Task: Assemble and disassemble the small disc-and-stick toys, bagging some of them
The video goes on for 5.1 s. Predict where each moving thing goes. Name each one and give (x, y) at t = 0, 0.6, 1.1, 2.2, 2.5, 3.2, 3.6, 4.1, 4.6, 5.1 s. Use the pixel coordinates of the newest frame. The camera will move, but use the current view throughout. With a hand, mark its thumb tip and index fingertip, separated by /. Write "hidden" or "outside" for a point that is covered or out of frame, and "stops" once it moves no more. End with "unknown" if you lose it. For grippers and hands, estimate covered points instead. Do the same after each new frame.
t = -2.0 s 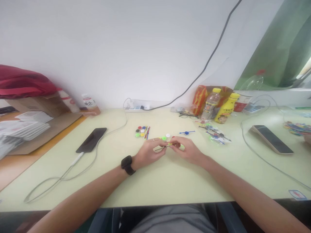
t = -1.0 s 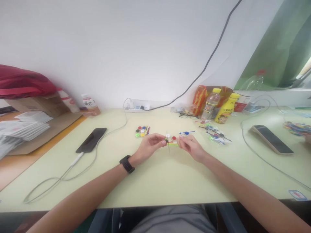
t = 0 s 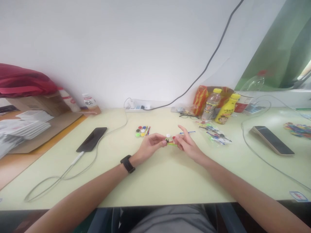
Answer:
black disc-and-stick toy: (167, 141) (166, 139) (164, 137) (170, 144) (171, 144) (194, 136) (195, 136) (194, 136) hidden hidden
left hand: (167, 144)/(167, 140) (166, 141)/(167, 137) (162, 139)/(164, 134) (167, 148)/(166, 142) (168, 149)/(166, 143) (166, 142)/(166, 142) (165, 145)/(167, 143) (165, 144)/(167, 143) (163, 146)/(166, 142) (163, 147)/(165, 146)
right hand: (177, 135)/(174, 135) (177, 135)/(179, 140) (181, 131)/(183, 135) (174, 146)/(173, 146) (173, 147)/(172, 147) (197, 138)/(198, 139) (195, 138)/(196, 139) (193, 138)/(196, 139) (189, 136)/(190, 137) (187, 143)/(185, 145)

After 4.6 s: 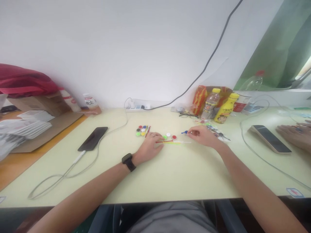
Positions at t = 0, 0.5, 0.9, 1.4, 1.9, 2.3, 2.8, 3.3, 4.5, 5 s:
white disc: (168, 135) (168, 135) (168, 135) (168, 135) (168, 135) (168, 135) (168, 134) (165, 144) (168, 145) (168, 147)
red stick: (166, 142) (165, 143) (165, 144) (169, 149) (184, 143) hidden hidden hidden hidden hidden
white stick: (183, 142) (179, 142) (179, 142) (177, 147) (190, 143) (186, 143) (179, 143) (172, 144) (169, 145) (170, 147)
yellow stick: (170, 142) (170, 142) (170, 144) (171, 149) (181, 146) (188, 144) (197, 142) stops
green stick: (175, 144) (175, 144) (173, 144) hidden hidden hidden (200, 144) stops
left hand: (163, 146)/(166, 141) (163, 146)/(165, 146) (166, 148)/(171, 149) (168, 150)/(172, 149) (165, 148)/(170, 142) (164, 148)/(168, 138) (164, 147)/(168, 138) (166, 148)/(168, 142) (170, 148)/(171, 145) (168, 150)/(170, 148)
right hand: (189, 135)/(189, 137) (186, 143)/(184, 144) (185, 141)/(183, 143) (177, 150)/(176, 151) (192, 144)/(194, 145) (183, 137)/(176, 136) (176, 138)/(173, 139) (175, 145)/(173, 146) (172, 148)/(171, 148) (173, 148)/(172, 150)

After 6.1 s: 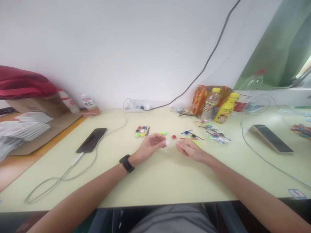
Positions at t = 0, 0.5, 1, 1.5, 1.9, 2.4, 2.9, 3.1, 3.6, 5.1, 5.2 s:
white disc: (167, 142) (169, 142) (169, 142) (167, 141) (168, 142) (164, 138) (163, 137) (162, 135) stops
red disc: (174, 137) (174, 137) (174, 137) (174, 137) (174, 137) (174, 137) (174, 137) (174, 137) (174, 137) (173, 138) (172, 143)
red stick: hidden hidden hidden hidden hidden hidden (185, 138) (185, 139) (184, 136) (178, 137) (178, 139)
white stick: (168, 142) (169, 142) (169, 142) (168, 144) (169, 144) hidden hidden hidden (160, 135) stops
left hand: (167, 144)/(166, 142) (167, 145)/(166, 142) (168, 146)/(166, 143) (167, 143)/(164, 141) (168, 146)/(166, 143) (164, 140)/(163, 136) (162, 137)/(163, 135) (160, 136)/(162, 133) (159, 135)/(161, 133) (152, 127)/(160, 134) (152, 127)/(160, 134)
right hand: (176, 142)/(184, 156) (170, 147)/(174, 146) (172, 143)/(172, 136) (179, 134)/(187, 149) (174, 140)/(176, 144) (181, 147)/(185, 152) (192, 139)/(189, 141) (192, 140)/(190, 141) (189, 140)/(189, 141) (180, 138)/(182, 138) (180, 142)/(181, 142)

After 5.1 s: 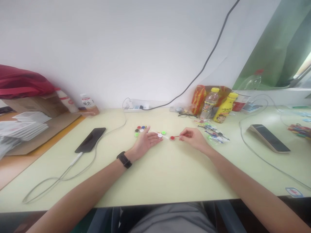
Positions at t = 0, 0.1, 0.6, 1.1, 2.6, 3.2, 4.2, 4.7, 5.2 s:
white disc: (160, 135) (160, 135) (163, 136) (168, 142) hidden hidden hidden hidden hidden
red disc: (173, 138) (171, 142) (167, 165) (167, 165) (167, 146) (168, 145) (170, 148) (167, 142) (167, 142)
red stick: (177, 137) (178, 139) (178, 140) (178, 141) (164, 148) (165, 147) (169, 151) (168, 144) (169, 143)
white stick: (161, 135) (160, 135) (163, 136) (167, 143) hidden hidden hidden hidden hidden
left hand: (152, 127)/(159, 134) (152, 127)/(159, 134) (153, 127)/(163, 135) (156, 129)/(169, 140) (170, 153)/(171, 146) (169, 149)/(170, 146) (170, 152)/(173, 148) (168, 145)/(167, 141) (168, 145)/(166, 141)
right hand: (179, 138)/(182, 138) (179, 142)/(180, 141) (182, 132)/(178, 138) (174, 143)/(172, 141) (172, 145)/(167, 142) (171, 148)/(169, 146) (174, 141)/(173, 138) (177, 141)/(171, 135) (174, 143)/(178, 144)

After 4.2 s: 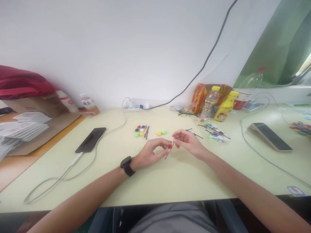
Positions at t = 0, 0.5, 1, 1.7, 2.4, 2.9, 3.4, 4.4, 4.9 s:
red disc: (170, 147) (167, 141) (167, 141) (167, 143) (166, 139) (162, 137) (161, 135) (166, 140) (167, 139)
red stick: (169, 150) (168, 144) (169, 142) (169, 144) (168, 137) (162, 135) (161, 134) (169, 142) (167, 139)
left hand: (170, 152)/(173, 147) (168, 145)/(167, 140) (168, 144)/(166, 141) (168, 146)/(167, 142) (165, 140)/(166, 137) (161, 137)/(163, 135) (159, 135)/(161, 133) (158, 131)/(165, 138) (163, 142)/(169, 139)
right hand: (174, 140)/(173, 138) (177, 141)/(171, 135) (174, 143)/(178, 144) (174, 141)/(173, 134) (177, 136)/(180, 140) (187, 136)/(188, 139) (194, 136)/(194, 138) (199, 142)/(196, 143) (199, 142)/(201, 142)

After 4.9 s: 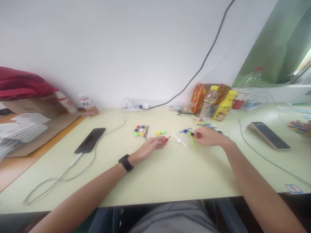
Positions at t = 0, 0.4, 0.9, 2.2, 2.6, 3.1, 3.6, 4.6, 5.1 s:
white disc: (178, 140) (178, 140) (178, 140) hidden (182, 133) (182, 133) (182, 133) (182, 133) hidden
red disc: (166, 139) (168, 143) (175, 136) hidden hidden (174, 136) stops
yellow disc: (158, 133) (158, 133) hidden (163, 140) (165, 142) (166, 143) (167, 146) (167, 141) (166, 141)
red stick: (167, 139) (168, 143) (175, 136) hidden hidden (175, 134) stops
white stick: (179, 140) (179, 140) (178, 141) hidden (183, 133) (183, 133) (183, 133) (183, 133) hidden
yellow stick: hidden (193, 137) (185, 133) (169, 139) (163, 142) (165, 143) (167, 146) (167, 141) (168, 143)
left hand: (163, 142)/(168, 139) (166, 146)/(169, 148) (163, 144)/(166, 134) (168, 147)/(168, 140) (168, 146)/(171, 141) (167, 147)/(169, 141) (168, 150)/(170, 146) (166, 143)/(166, 140) (165, 142)/(166, 139)
right hand: (198, 141)/(200, 142) (198, 138)/(199, 138) (186, 137)/(181, 134) (173, 139)/(171, 141) (171, 144)/(170, 143) (172, 143)/(172, 145) (172, 143)/(172, 143) (176, 141)/(179, 150) (174, 141)/(177, 142)

